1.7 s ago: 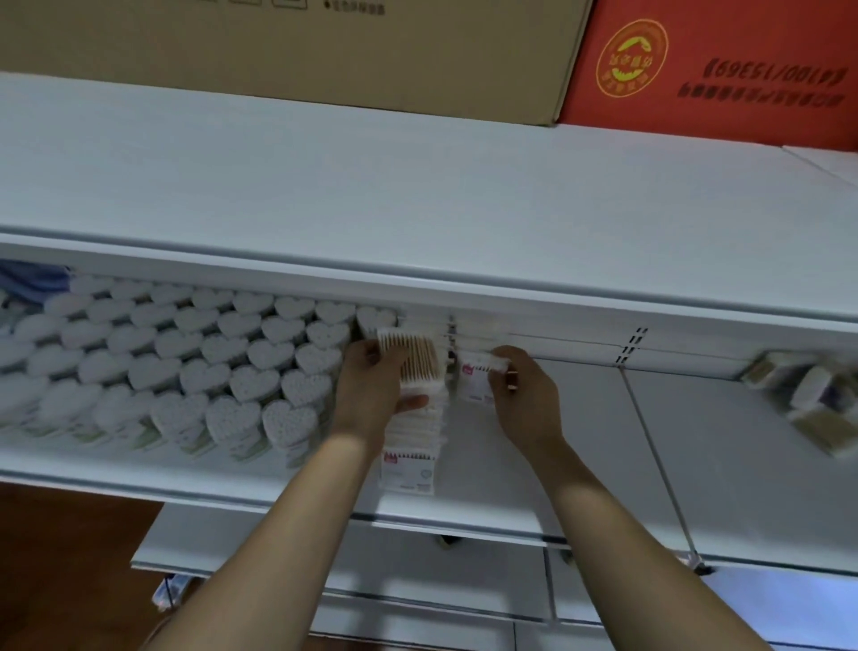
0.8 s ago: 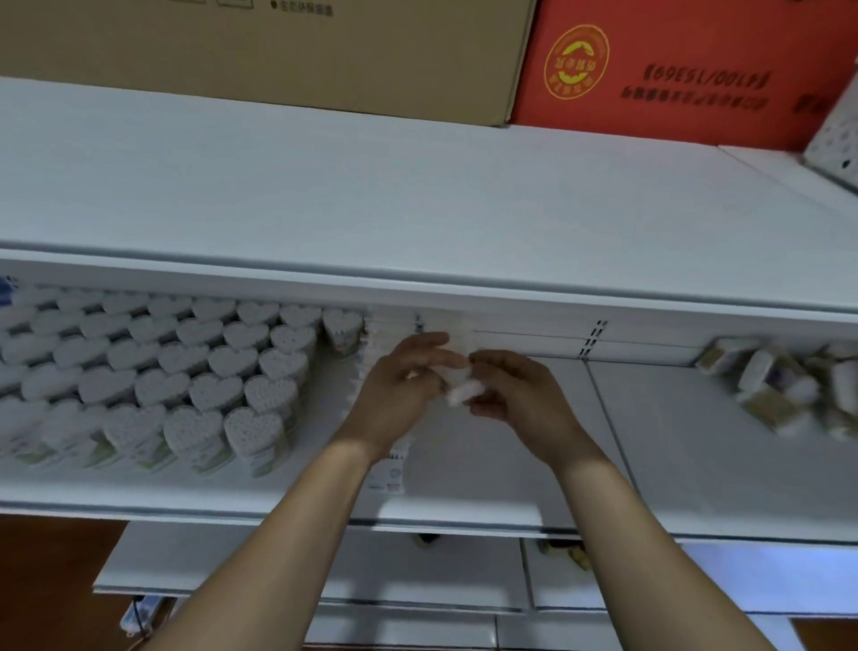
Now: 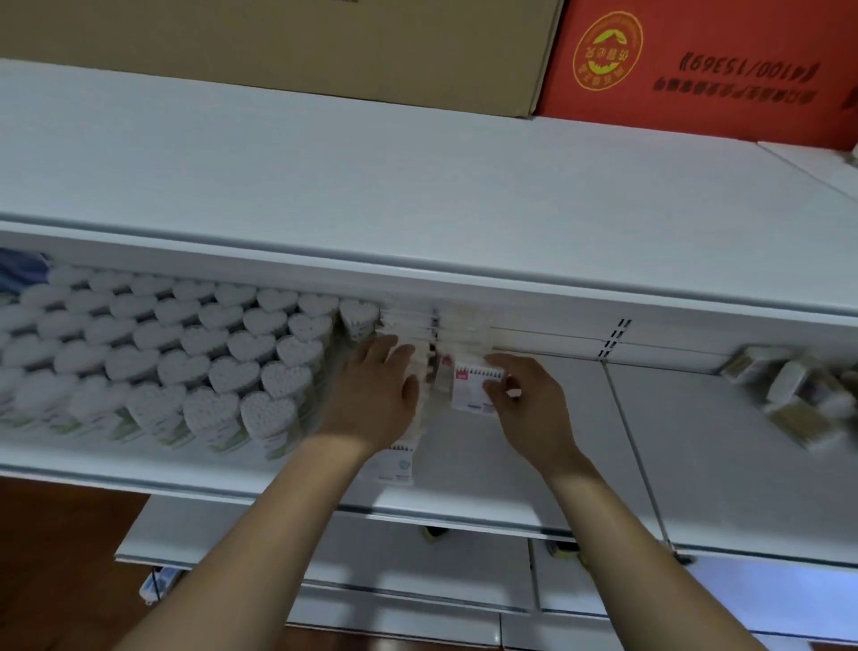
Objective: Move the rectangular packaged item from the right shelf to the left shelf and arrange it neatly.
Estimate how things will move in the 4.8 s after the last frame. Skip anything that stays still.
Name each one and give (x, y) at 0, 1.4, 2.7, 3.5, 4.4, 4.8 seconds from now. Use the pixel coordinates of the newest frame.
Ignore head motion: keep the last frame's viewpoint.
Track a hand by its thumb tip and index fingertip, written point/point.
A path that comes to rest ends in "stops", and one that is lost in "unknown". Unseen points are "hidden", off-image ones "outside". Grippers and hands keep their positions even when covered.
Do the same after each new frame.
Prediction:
cotton swab pack: (476, 387) (459, 383) stops
bunch of cotton swab packs: hidden (846, 437) (796, 428) (791, 422) outside (835, 453)
left hand: (412, 368)/(407, 343) (736, 439)/(707, 390) (784, 404)/(755, 396) (794, 401)/(720, 378) outside/(776, 393) (837, 427)/(752, 404)
right hand: (492, 383)/(486, 359) (814, 465)/(817, 447) (812, 412)/(798, 367) (789, 412)/(775, 394) outside outside

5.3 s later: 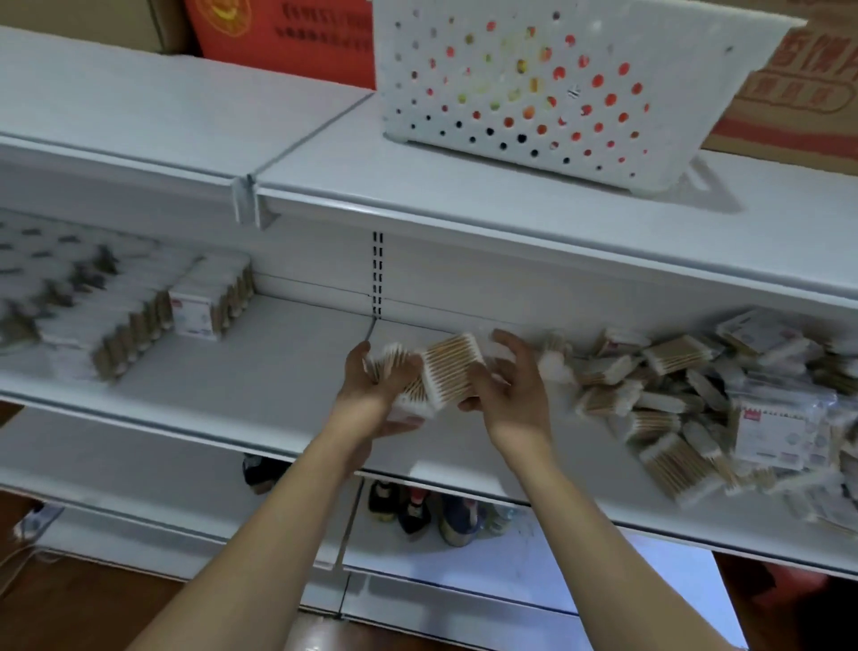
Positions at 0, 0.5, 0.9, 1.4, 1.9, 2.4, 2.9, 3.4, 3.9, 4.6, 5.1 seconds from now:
bunch of cotton swab packs: (398, 380) (161, 378) (134, 323) (85, 275) (52, 274) (48, 266) (74, 267) (66, 281) (36, 279) (54, 286) (56, 269)
cotton swab pack: (452, 369) (226, 369) (225, 323) (194, 325) (184, 323) hidden hidden hidden hidden hidden hidden
cotton swab pack: hidden hidden hidden hidden hidden (24, 284) (17, 274) (52, 311) (132, 329) (92, 325) (92, 325)
left hand: (416, 357)/(377, 340) (172, 349)/(152, 343) (144, 298)/(114, 286) (79, 247)/(69, 249) (47, 249)/(50, 240) (51, 240)/(78, 241) (79, 262)/(86, 246) (78, 274)/(72, 257) (21, 256)/(25, 245) (45, 264)/(49, 249) (63, 255)/(70, 248)
right hand: (476, 364)/(487, 337) (229, 391)/(231, 365) (227, 328)/(233, 321) (218, 318)/(214, 301) (201, 322)/(200, 305) (91, 285)/(82, 302) (66, 285)/(95, 281) (110, 326)/(123, 269) (173, 339)/(190, 307) (141, 317)/(161, 304) (127, 295)/(99, 266)

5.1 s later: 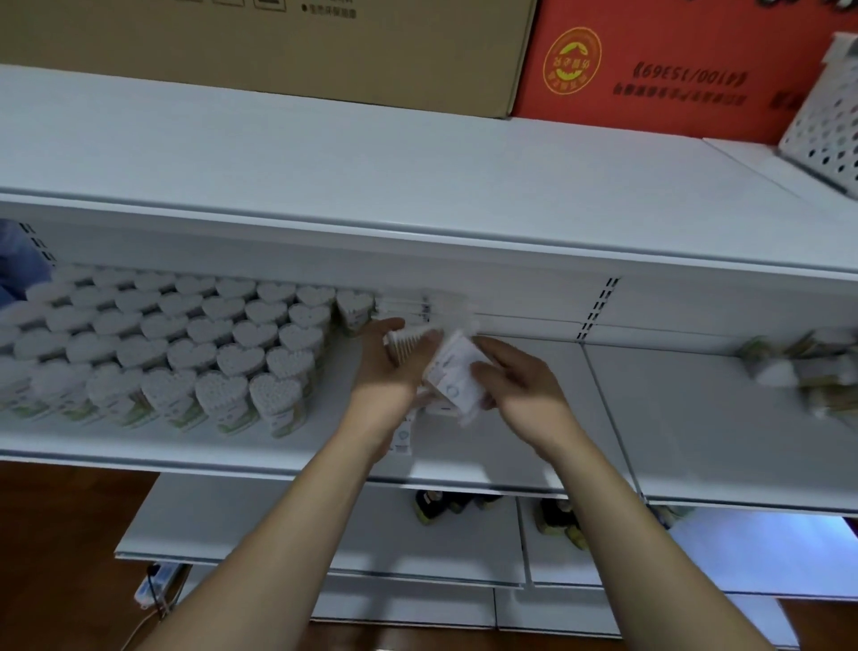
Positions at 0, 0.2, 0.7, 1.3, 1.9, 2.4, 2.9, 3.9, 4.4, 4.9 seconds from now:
bunch of cotton swab packs: (410, 346) (401, 342) (383, 357) (405, 365) (464, 383) (449, 420) (442, 421) stops
cotton swab pack: (456, 372) (450, 357) (454, 408) (451, 416) (451, 416) hidden hidden hidden hidden hidden
left hand: (427, 332)/(406, 322) (428, 337)/(397, 320) (371, 347)/(362, 329) (396, 357)/(394, 344) (436, 372)/(441, 336) (399, 442)/(407, 370) (390, 430)/(402, 372) (763, 470)/(743, 411) outside outside
right hand: (477, 363)/(466, 339) (471, 341)/(492, 333) (467, 403)/(461, 382) (473, 377)/(469, 368) (485, 383)/(493, 330) (468, 428)/(461, 398) (467, 427)/(465, 390) (828, 486)/(828, 448) outside outside

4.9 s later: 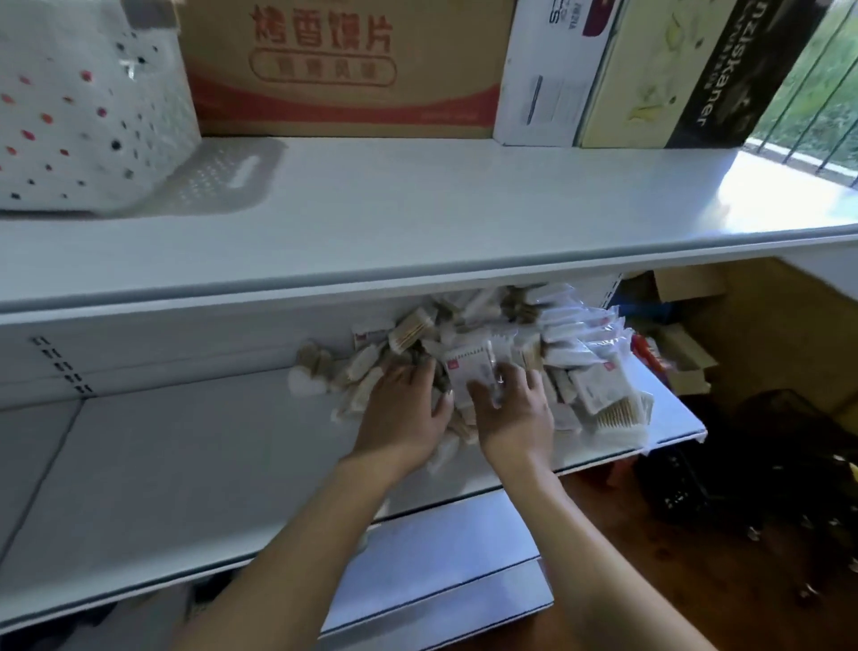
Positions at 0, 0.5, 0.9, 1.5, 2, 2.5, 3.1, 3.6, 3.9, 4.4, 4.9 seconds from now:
bunch of cotton swab packs: hidden (420, 387) (423, 366) (420, 384) (404, 384) (380, 417) (372, 445) (280, 467) (23, 563) outside outside
cotton swab pack: (469, 369) (488, 359) (475, 354) hidden hidden hidden hidden hidden hidden hidden hidden
cotton swab pack: hidden hidden hidden (487, 293) (432, 356) hidden hidden hidden hidden hidden hidden
cotton swab pack: hidden hidden hidden hidden hidden (461, 395) (441, 402) (343, 433) (120, 507) outside outside
left hand: (451, 387)/(434, 357) (415, 389)/(403, 383) (433, 355)/(418, 356) (432, 361)/(401, 367) (390, 341)/(389, 355) (377, 405)/(356, 408) (370, 435)/(343, 438) (296, 445)/(258, 447) (43, 543)/(21, 542) outside outside
right hand: (472, 382)/(493, 370) (484, 372)/(512, 349) (482, 362)/(498, 355) (459, 322)/(485, 283) (429, 385)/(445, 363) (457, 430)/(459, 413) (446, 396)/(444, 402) (363, 396)/(350, 402) (143, 537)/(104, 475) outside outside

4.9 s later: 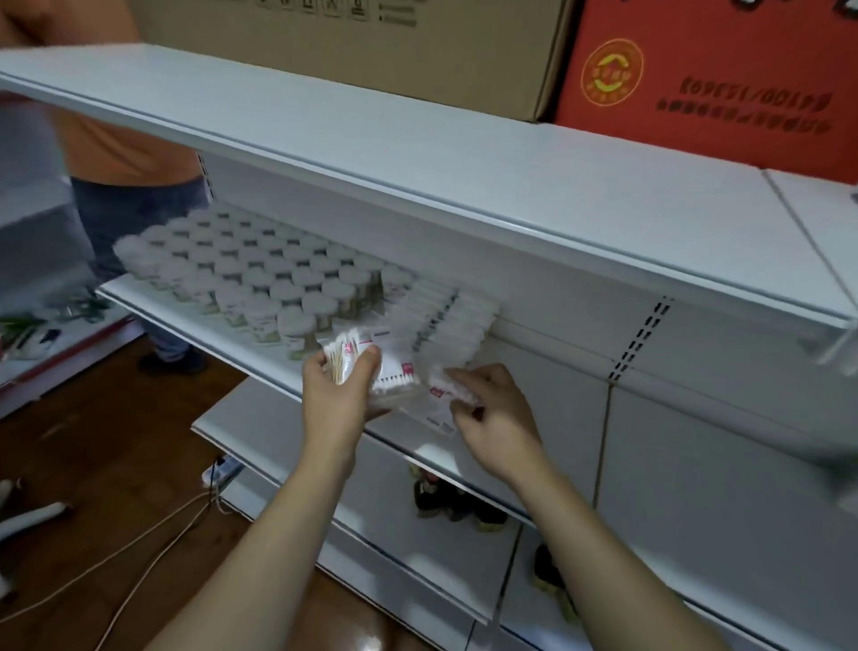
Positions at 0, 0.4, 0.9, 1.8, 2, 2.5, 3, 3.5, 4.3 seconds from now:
bunch of cotton swab packs: (375, 364) (354, 358) (368, 348) (441, 337) (442, 338) (440, 320) (465, 326) (470, 327) (447, 323)
cotton swab pack: (444, 397) (410, 405) stops
cotton swab pack: hidden hidden hidden (531, 360) (516, 343) (512, 335) (512, 333) (512, 330) hidden
cotton swab pack: hidden hidden hidden hidden hidden hidden (480, 335) (547, 368) (512, 344)
left hand: (373, 348)/(338, 345) (346, 344)/(328, 337) (364, 330)/(345, 320) (438, 316)/(421, 303) (438, 314)/(421, 302) (437, 299)/(429, 288) (474, 314)/(467, 305) (460, 312)/(458, 310) (439, 307)/(438, 300)
right hand: (461, 402)/(448, 371) (433, 409)/(434, 388) (438, 382)/(454, 364) (535, 363)/(557, 338) (526, 345)/(529, 328) (531, 336)/(529, 328) (503, 325)/(491, 342) (566, 369)/(574, 347) (523, 347)/(530, 327)

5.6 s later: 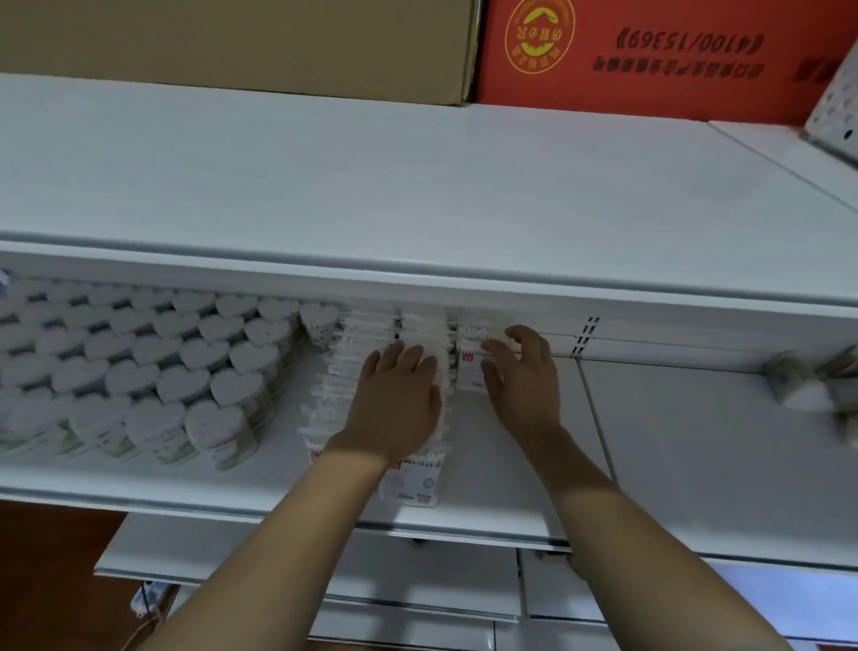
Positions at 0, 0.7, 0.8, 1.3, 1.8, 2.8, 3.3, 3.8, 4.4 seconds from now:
left hand: (433, 382)/(431, 351) (590, 393)/(560, 351) (635, 406)/(605, 357) outside/(856, 436) outside outside outside outside outside
right hand: (494, 367)/(492, 349) (623, 404)/(627, 375) (675, 421)/(678, 397) outside outside outside outside outside outside

